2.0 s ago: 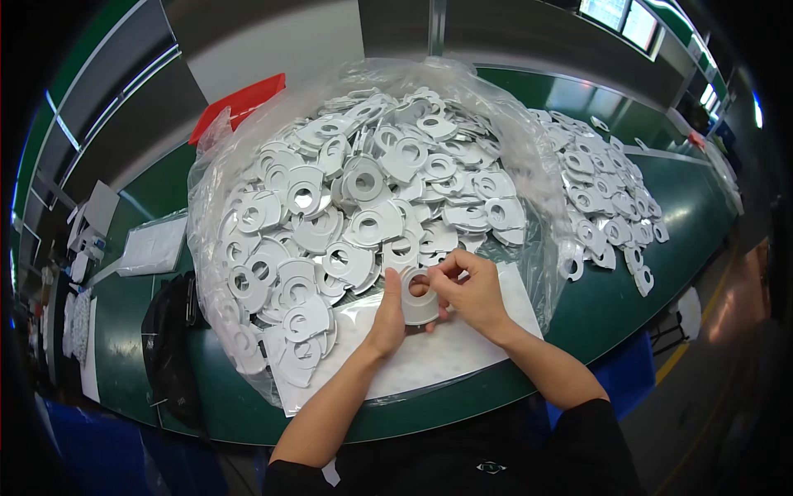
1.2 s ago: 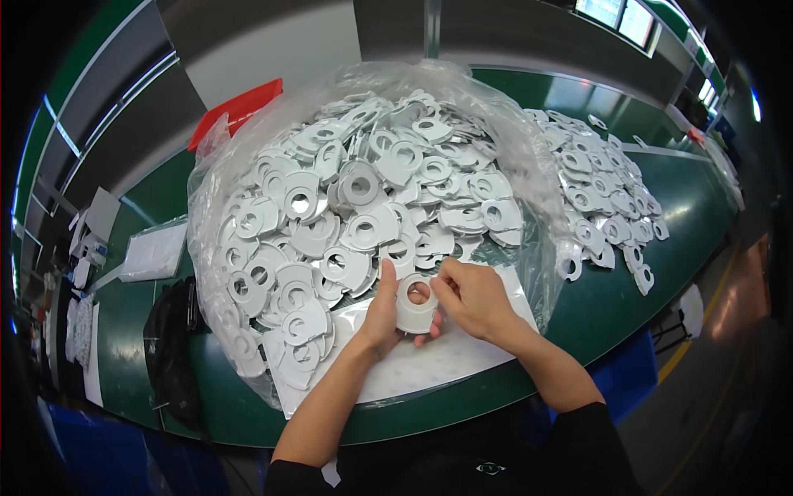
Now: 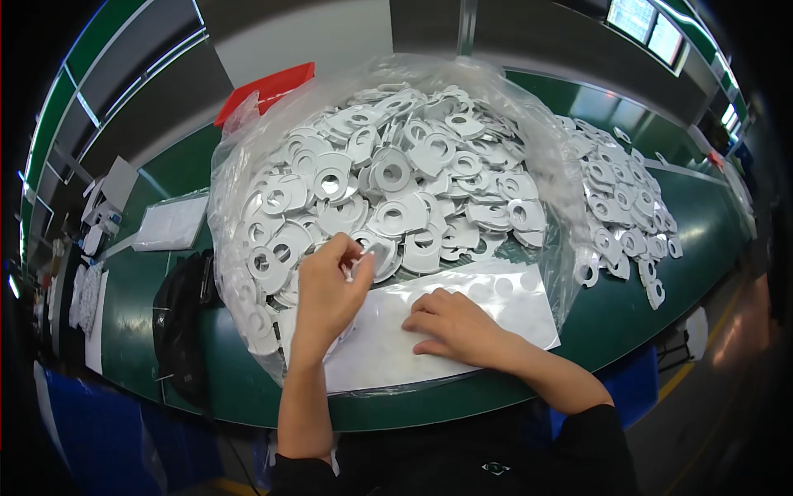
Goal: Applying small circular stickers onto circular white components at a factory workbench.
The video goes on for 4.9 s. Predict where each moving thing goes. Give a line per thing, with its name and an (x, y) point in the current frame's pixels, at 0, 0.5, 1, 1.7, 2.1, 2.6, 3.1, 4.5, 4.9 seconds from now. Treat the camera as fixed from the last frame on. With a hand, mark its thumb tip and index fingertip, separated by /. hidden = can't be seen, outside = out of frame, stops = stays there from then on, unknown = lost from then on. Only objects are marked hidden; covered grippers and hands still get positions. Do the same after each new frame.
white plastic ring plate: (361, 263) (412, 264) (415, 266) (431, 276) (432, 278) (430, 278) (431, 278) (440, 286) (442, 285)
left hand: (367, 261)/(356, 265) (384, 243)/(414, 253) (393, 244)/(427, 247) (398, 248)/(447, 263) (400, 249)/(446, 263) (398, 250)/(443, 264) (398, 249)/(441, 265) (407, 247)/(452, 269) (414, 249)/(457, 267)
right hand: (421, 350)/(410, 326) (440, 344)/(425, 326) (429, 360)/(432, 349) (453, 266)/(454, 267) (450, 267)/(450, 268) (448, 267)/(450, 269) (448, 271)/(452, 271) (450, 285)/(471, 276) (460, 263)/(469, 267)

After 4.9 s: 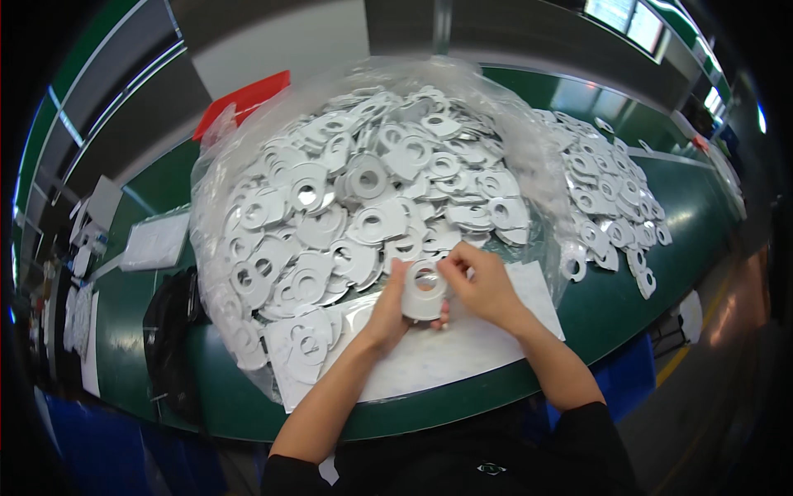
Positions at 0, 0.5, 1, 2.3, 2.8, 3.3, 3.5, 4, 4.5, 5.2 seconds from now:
white plastic ring plate: (307, 348) (299, 337) (290, 326) (414, 283) (414, 284) (414, 284) (413, 284) (409, 282) (426, 293) (426, 294)
translucent ring sticker: hidden hidden hidden (414, 271) (413, 272) (410, 271) (410, 271) (408, 270) (424, 281) (428, 283)
left hand: (393, 255)/(439, 271) (347, 359)/(321, 308) (304, 341)/(275, 301) (377, 255)/(432, 268) (378, 255)/(432, 269) (385, 255)/(431, 271) (416, 272)/(430, 273) (414, 277)/(417, 255) (432, 288)/(434, 258) (381, 255)/(429, 253)
right hand: (441, 267)/(450, 271) (540, 201)/(538, 193) (429, 319)/(436, 297) (431, 269)/(440, 260) (431, 270)/(438, 264) unknown

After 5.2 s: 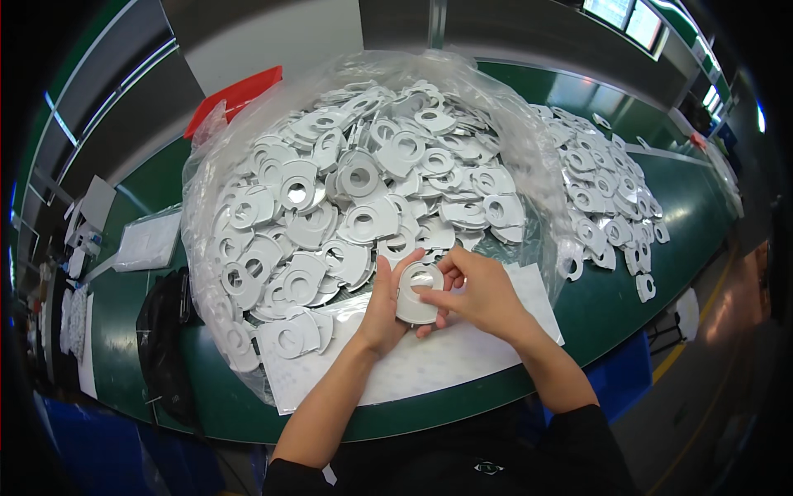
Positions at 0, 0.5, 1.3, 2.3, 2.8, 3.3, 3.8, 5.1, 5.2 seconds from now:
white plastic ring plate: (419, 294) (491, 183) hidden hidden hidden hidden hidden hidden hidden
white plastic ring plate: (291, 339) (291, 339) (278, 327) (410, 288) (407, 290) (407, 290) (406, 290) (422, 300) (422, 298)
translucent ring sticker: hidden hidden hidden (420, 265) (406, 278) (406, 279) (404, 278) (424, 288) (423, 287)
left hand: (373, 254)/(422, 252) (419, 267)/(430, 240) (290, 349)/(277, 350) (373, 256)/(428, 269) (372, 257)/(429, 273) (371, 259)/(428, 273) (369, 259)/(422, 274) (382, 261)/(441, 293) (381, 260)/(440, 292)
right hand: (429, 290)/(451, 282) (519, 207)/(511, 205) (414, 382)/(409, 367) (442, 269)/(444, 269) (423, 278)/(425, 282) (422, 278)/(424, 282) (420, 282)/(425, 282) (419, 291)/(451, 276) (419, 293)/(450, 275)

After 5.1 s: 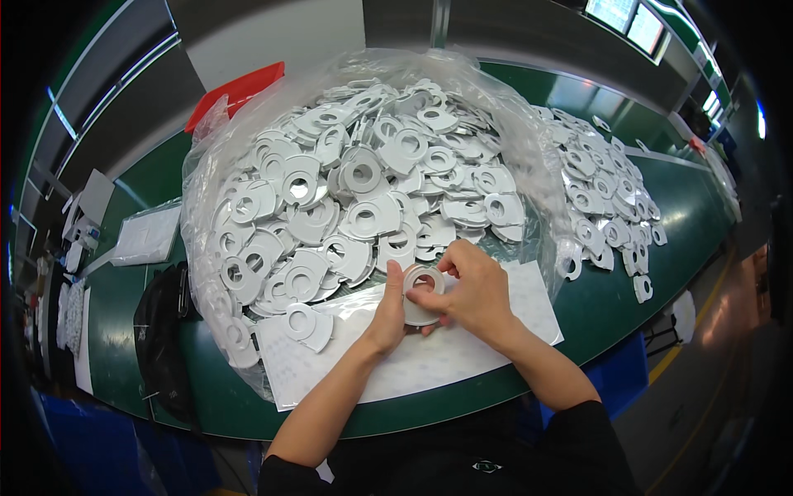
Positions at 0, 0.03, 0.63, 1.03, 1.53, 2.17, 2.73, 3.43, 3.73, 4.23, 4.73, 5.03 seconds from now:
white plastic ring plate: (307, 326) (307, 326) (307, 326) (311, 314) (316, 296) (369, 267) (380, 265) (403, 281) stops
left hand: (383, 258)/(440, 291) (382, 257)/(440, 290) (392, 254)/(448, 280) (345, 340)/(317, 294) (324, 312)/(294, 251) (338, 257)/(365, 253) (343, 251)/(384, 247) (368, 255)/(414, 271) (367, 255)/(413, 272) (364, 255)/(416, 270) (363, 255)/(412, 272) (400, 269)/(408, 264)
right hand: (419, 288)/(451, 273) (419, 289)/(450, 273) (434, 271)/(439, 275) (546, 195)/(543, 189) (407, 326)/(405, 298) (416, 330)/(414, 300) (417, 341)/(421, 336) (422, 272)/(425, 274) stops

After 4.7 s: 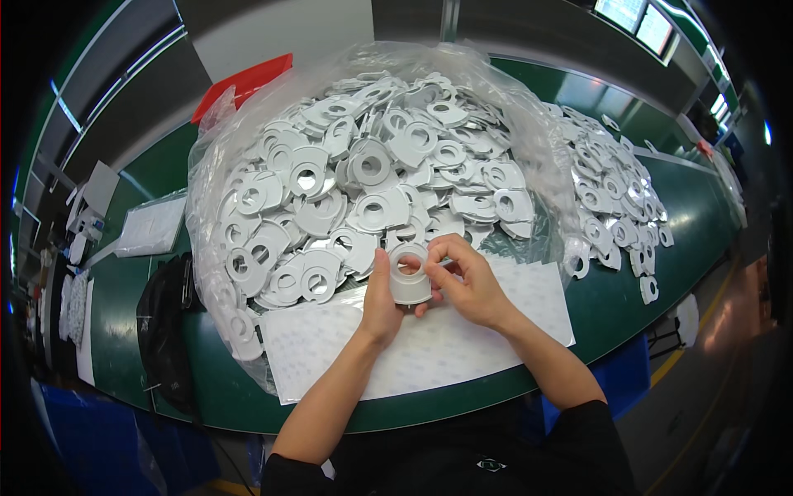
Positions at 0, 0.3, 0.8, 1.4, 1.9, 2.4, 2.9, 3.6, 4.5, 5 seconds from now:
white plastic ring plate: (409, 275) (409, 274) (408, 274) (423, 284) (428, 286) (428, 279) hidden hidden hidden hidden
white plastic ring plate: (318, 277) (318, 277) (318, 277) (318, 277) (318, 277) (318, 277) (327, 273) (339, 268) (407, 279) (408, 284)
translucent ring sticker: (409, 262) (408, 260) (406, 261) (423, 271) (430, 274) (429, 267) hidden hidden hidden hidden
left hand: (372, 248)/(420, 266) (409, 263)/(416, 258) (411, 269)/(416, 254) (426, 274)/(429, 258) (391, 255)/(427, 247) (399, 249)/(427, 242) (320, 273)/(290, 266) (348, 264)/(340, 256) (372, 255)/(420, 260) (375, 252)/(426, 271)
right hand: (428, 269)/(431, 271) (428, 269)/(431, 269) (438, 256)/(432, 248) (438, 261)/(444, 266) (424, 279)/(463, 275) (449, 258)/(453, 263) (539, 197)/(534, 182) (406, 361)/(400, 334) (435, 280)/(442, 270) (426, 272)/(434, 264)

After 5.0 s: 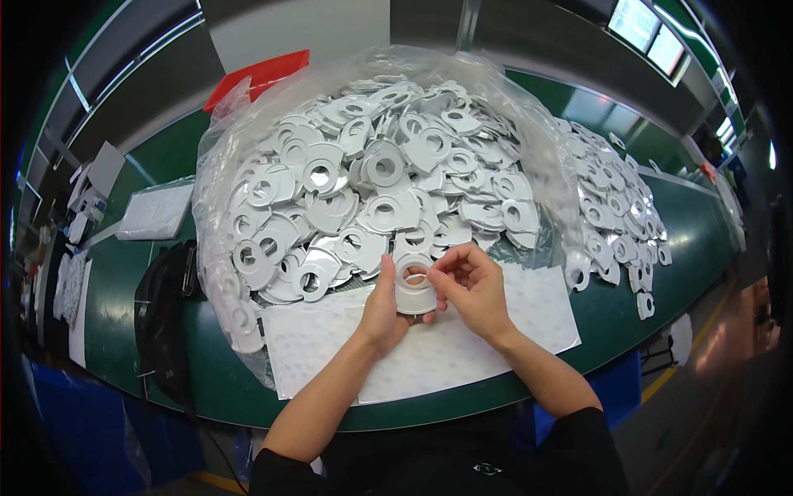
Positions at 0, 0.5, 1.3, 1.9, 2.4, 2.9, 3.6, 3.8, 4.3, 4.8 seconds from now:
white plastic ring plate: (415, 285) (414, 285) (415, 284) (419, 288) (429, 297) (431, 301) (429, 302) (432, 300) hidden hidden
white plastic ring plate: (315, 275) (315, 275) (315, 275) (315, 275) (315, 275) (315, 275) (315, 275) (315, 275) (326, 267) (339, 259)
translucent ring sticker: (415, 273) (414, 273) (413, 270) (418, 276) (429, 285) (434, 288) (431, 290) (435, 288) hidden hidden
left hand: (383, 253)/(432, 274) (383, 253)/(430, 275) (416, 271)/(425, 276) (425, 284)/(432, 268) (412, 265)/(444, 270) (398, 261)/(445, 268) (399, 254)/(451, 274) (407, 256)/(452, 270) (325, 290)/(301, 285) (353, 255)/(343, 258)
right hand: (433, 275)/(441, 268) (432, 274)/(440, 268) (432, 279)/(437, 271) (441, 275)/(436, 268) (439, 273)/(449, 281) (425, 284)/(458, 283) (449, 284)/(458, 283) (446, 276)/(457, 279) (549, 206)/(552, 194) (413, 383)/(408, 368)

